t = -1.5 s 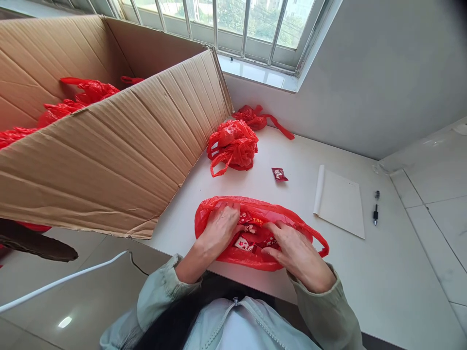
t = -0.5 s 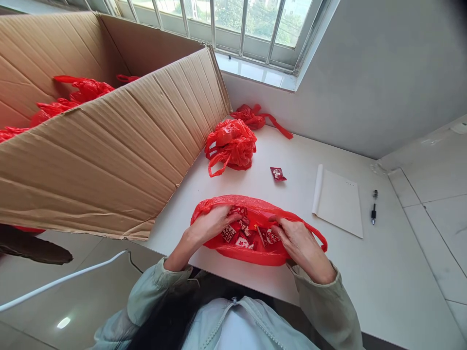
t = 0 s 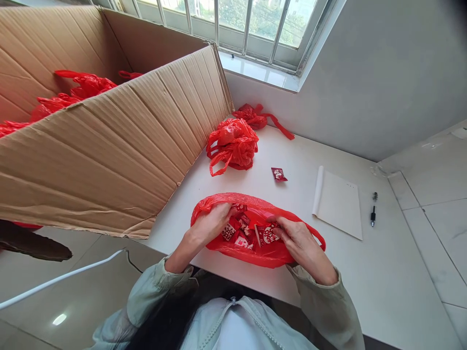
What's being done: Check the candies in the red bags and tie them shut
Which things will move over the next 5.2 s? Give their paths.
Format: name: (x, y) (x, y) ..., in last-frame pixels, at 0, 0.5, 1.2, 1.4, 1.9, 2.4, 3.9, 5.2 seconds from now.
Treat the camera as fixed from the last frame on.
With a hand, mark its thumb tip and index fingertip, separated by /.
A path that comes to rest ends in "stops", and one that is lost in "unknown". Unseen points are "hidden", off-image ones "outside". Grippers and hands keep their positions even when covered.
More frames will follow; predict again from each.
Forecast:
red plastic bag of candies: (252, 230) (254, 229) (254, 234) (253, 234) (249, 231) (252, 234) (243, 232) (248, 231)
left hand: (234, 208)/(232, 218) (219, 270)/(247, 250) (241, 278)/(252, 250) (236, 274)/(250, 251) (231, 269)/(252, 251) (231, 270)/(236, 275) (213, 251)/(216, 250) (246, 270)/(244, 247)
right hand: (278, 228)/(266, 223) (271, 235)/(267, 232) (277, 243)/(269, 243) (277, 245)/(271, 247) (256, 239)/(247, 236) (295, 238)/(277, 233) (242, 230)/(237, 221) (257, 229)/(243, 221)

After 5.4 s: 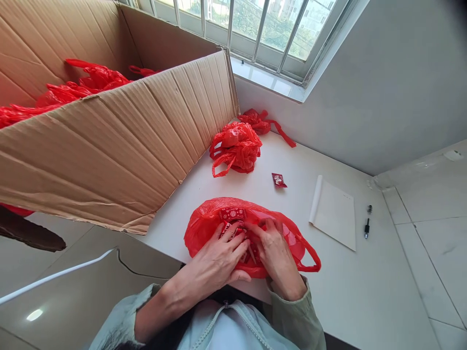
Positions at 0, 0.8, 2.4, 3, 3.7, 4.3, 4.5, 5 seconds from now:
red plastic bag of candies: (244, 235) (243, 231) (242, 229) (243, 228) (246, 224) (244, 224) stops
left hand: (250, 280)/(248, 245) (229, 266)/(244, 241) (221, 255)/(242, 242) (225, 241)/(241, 243) (247, 244)/(263, 236) (237, 248)/(261, 231) (238, 249)/(260, 232) (247, 248)/(262, 239)
right hand: (257, 235)/(244, 221) (260, 228)/(257, 222) (251, 226)/(249, 218) (263, 251)/(251, 227) (272, 239)/(259, 229) (276, 248)/(260, 232) stops

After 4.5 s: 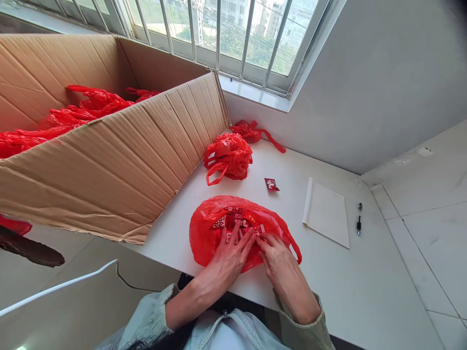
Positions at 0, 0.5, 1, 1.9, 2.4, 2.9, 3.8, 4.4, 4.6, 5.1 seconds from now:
red plastic bag of candies: (239, 230) (238, 227) (238, 231) (237, 235) (239, 233) (228, 219) (222, 219) (233, 217) (241, 221) (236, 254)
left hand: (235, 255)/(257, 237) (243, 252)/(257, 242) (190, 214)/(207, 204) (193, 227)/(207, 208) unknown
right hand: (269, 252)/(254, 238) (271, 250)/(254, 234) (287, 243)/(284, 223) (317, 227)/(306, 221) (313, 228)/(308, 222) (339, 177)/(334, 174) (252, 203)/(248, 208) (260, 219)/(261, 200) (283, 220)/(274, 214) (246, 245)/(233, 250)

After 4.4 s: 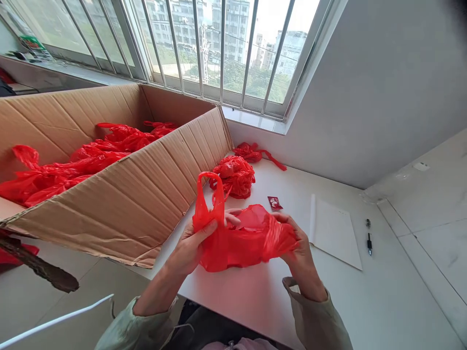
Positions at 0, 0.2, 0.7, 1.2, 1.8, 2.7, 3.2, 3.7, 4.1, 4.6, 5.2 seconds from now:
red plastic bag of candies: (241, 238) (248, 243) (241, 275) (248, 297) (231, 287) (247, 276) (239, 263) (249, 272) (236, 286) (222, 269) (202, 280)
left hand: (219, 220)/(226, 231) (235, 220)/(229, 236) (263, 291)/(260, 298) (274, 275)/(243, 297) (264, 259)/(260, 260) (246, 238)/(247, 252) (194, 254)/(186, 272) (256, 267)/(249, 255) (234, 246)/(224, 258) (220, 264)/(203, 264) (196, 258)/(205, 247)
right hand: (266, 239)/(266, 220) (289, 241)/(279, 235) (254, 267)/(243, 271) (245, 274)/(246, 252) (267, 312)/(249, 328) (256, 243)/(250, 243) (290, 243)/(279, 245) (255, 244)/(242, 247) (231, 252)/(232, 250) (226, 273)/(233, 285) (204, 243)/(196, 248)

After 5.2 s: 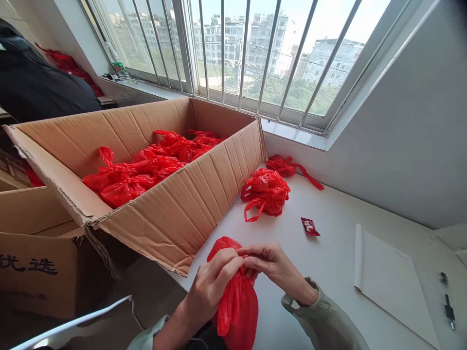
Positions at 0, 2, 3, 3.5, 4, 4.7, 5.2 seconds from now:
red plastic bag of candies: (236, 297) (178, 138) (177, 132) (183, 129) stops
bundle of crumpled red plastic bags: (266, 193) (266, 193) (266, 193) (266, 193) (266, 193) (285, 251) (283, 249)
right hand: (244, 259)/(233, 261) (176, 125)/(178, 123) (181, 132)/(183, 129) (186, 89)/(192, 95) (268, 196)/(274, 169) (302, 248)/(288, 232) (300, 262)/(305, 239)

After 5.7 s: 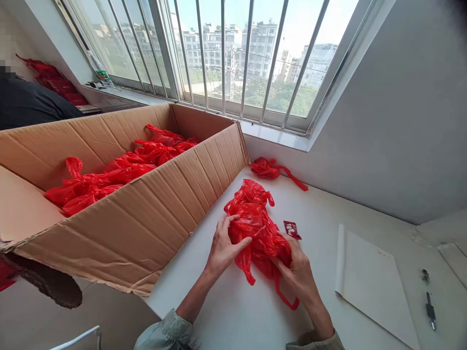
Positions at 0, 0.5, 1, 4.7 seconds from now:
bundle of crumpled red plastic bags: (259, 238) (259, 245) (263, 246) (288, 229)
small dark red candy packet: (292, 229) (292, 228) (292, 220) (329, 242)
left hand: (247, 237)/(239, 217) (240, 228)/(239, 219) (249, 236)/(244, 214) (273, 301)/(302, 296)
right hand: (274, 253)/(275, 233) (289, 230)/(289, 217) (283, 229)/(280, 217) (406, 341)/(409, 319)

